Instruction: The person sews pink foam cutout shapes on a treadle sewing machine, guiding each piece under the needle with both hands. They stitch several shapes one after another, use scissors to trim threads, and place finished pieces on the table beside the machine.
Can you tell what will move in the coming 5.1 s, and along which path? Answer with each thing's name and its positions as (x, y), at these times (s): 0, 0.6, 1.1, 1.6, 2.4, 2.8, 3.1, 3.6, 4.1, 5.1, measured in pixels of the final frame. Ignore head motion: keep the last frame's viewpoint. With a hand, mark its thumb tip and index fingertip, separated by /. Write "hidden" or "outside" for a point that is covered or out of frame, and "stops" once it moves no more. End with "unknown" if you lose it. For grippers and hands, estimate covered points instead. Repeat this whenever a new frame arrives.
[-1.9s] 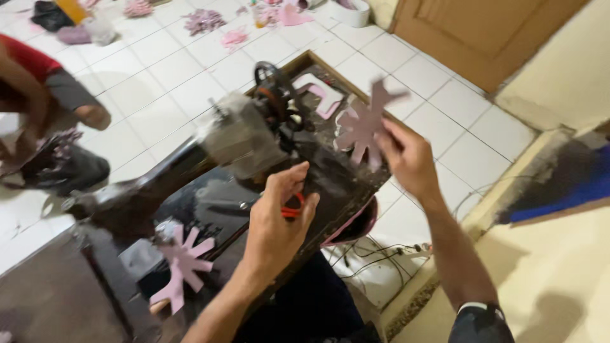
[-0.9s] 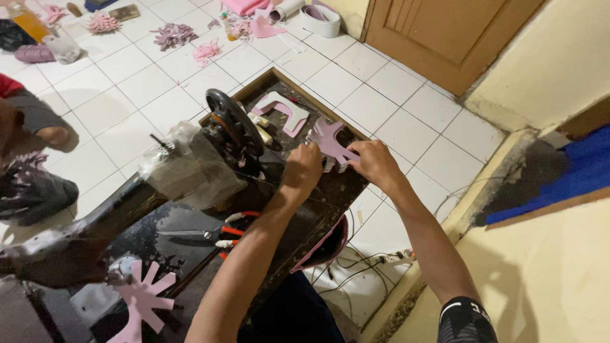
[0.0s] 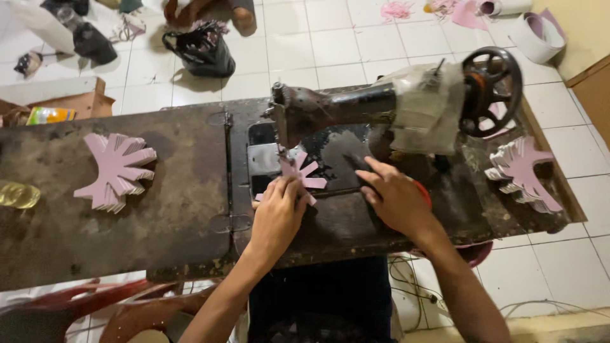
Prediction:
pink foam cutout: (296, 180) (292, 182) (285, 181) (270, 158) (276, 151) (263, 133) (259, 177) (290, 184) (290, 181) (273, 156)
left hand: (307, 197)/(301, 179) (302, 197)/(300, 172) (311, 185)/(299, 165) (276, 182)/(271, 163) (282, 162)/(279, 140) (277, 161)/(271, 140) (291, 191)/(269, 166) (307, 194)/(294, 171) (299, 196)/(302, 172) (266, 173)/(267, 157)
right hand: (356, 189)/(354, 167) (317, 145)/(317, 153) (313, 147)/(309, 146) (312, 148)/(309, 150) (307, 145)/(304, 149) (308, 145)/(303, 145) (308, 147)/(312, 158) (306, 145)/(317, 159) (306, 147)/(309, 155) (306, 146)/(307, 155)

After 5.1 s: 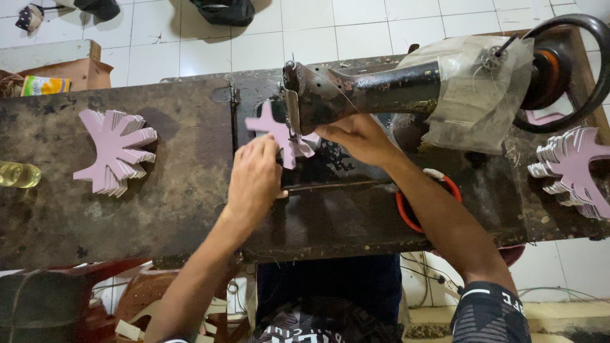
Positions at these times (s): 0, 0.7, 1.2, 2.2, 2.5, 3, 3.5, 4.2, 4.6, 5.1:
pink foam cutout: (284, 136) (285, 129) (273, 150) (295, 157) (293, 151) (284, 141) (283, 130) (279, 117) (265, 140) (283, 173)
left hand: (275, 163)/(277, 145) (295, 151)/(288, 128) (301, 179)/(281, 155) (322, 188)/(316, 166) (323, 185)/(310, 170) (278, 163)/(277, 144) (299, 155)/(285, 128) (296, 147)/(292, 126) (296, 173)/(275, 146) (321, 193)/(297, 164)
right hand: (322, 133)/(323, 142) (318, 131)/(337, 148) (320, 132)/(345, 148) (319, 132)/(341, 148) (319, 131)/(344, 146) (317, 131)/(336, 148) (318, 132)/(318, 140) (321, 132)/(320, 139) (321, 132)/(335, 147) (324, 131)/(332, 146)

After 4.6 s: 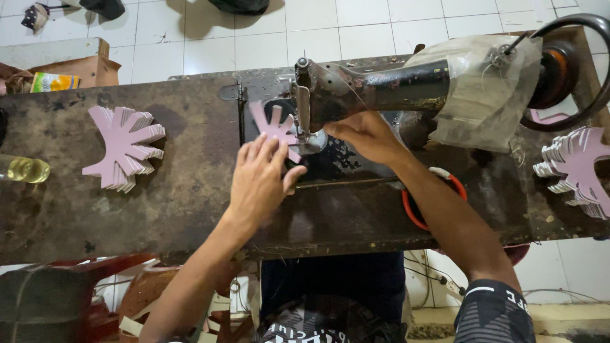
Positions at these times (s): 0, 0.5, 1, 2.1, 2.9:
pink foam cutout: (274, 137) (291, 169) (297, 170) (300, 157) (298, 135)
left hand: (304, 170)/(283, 143) (329, 190)/(305, 161) (315, 186)/(314, 164) (337, 187)/(322, 158) (287, 169)/(285, 149)
right hand: (328, 129)/(342, 145) (331, 129)/(338, 144) (334, 129)/(328, 128) (329, 130)/(341, 145) (327, 129)/(343, 144)

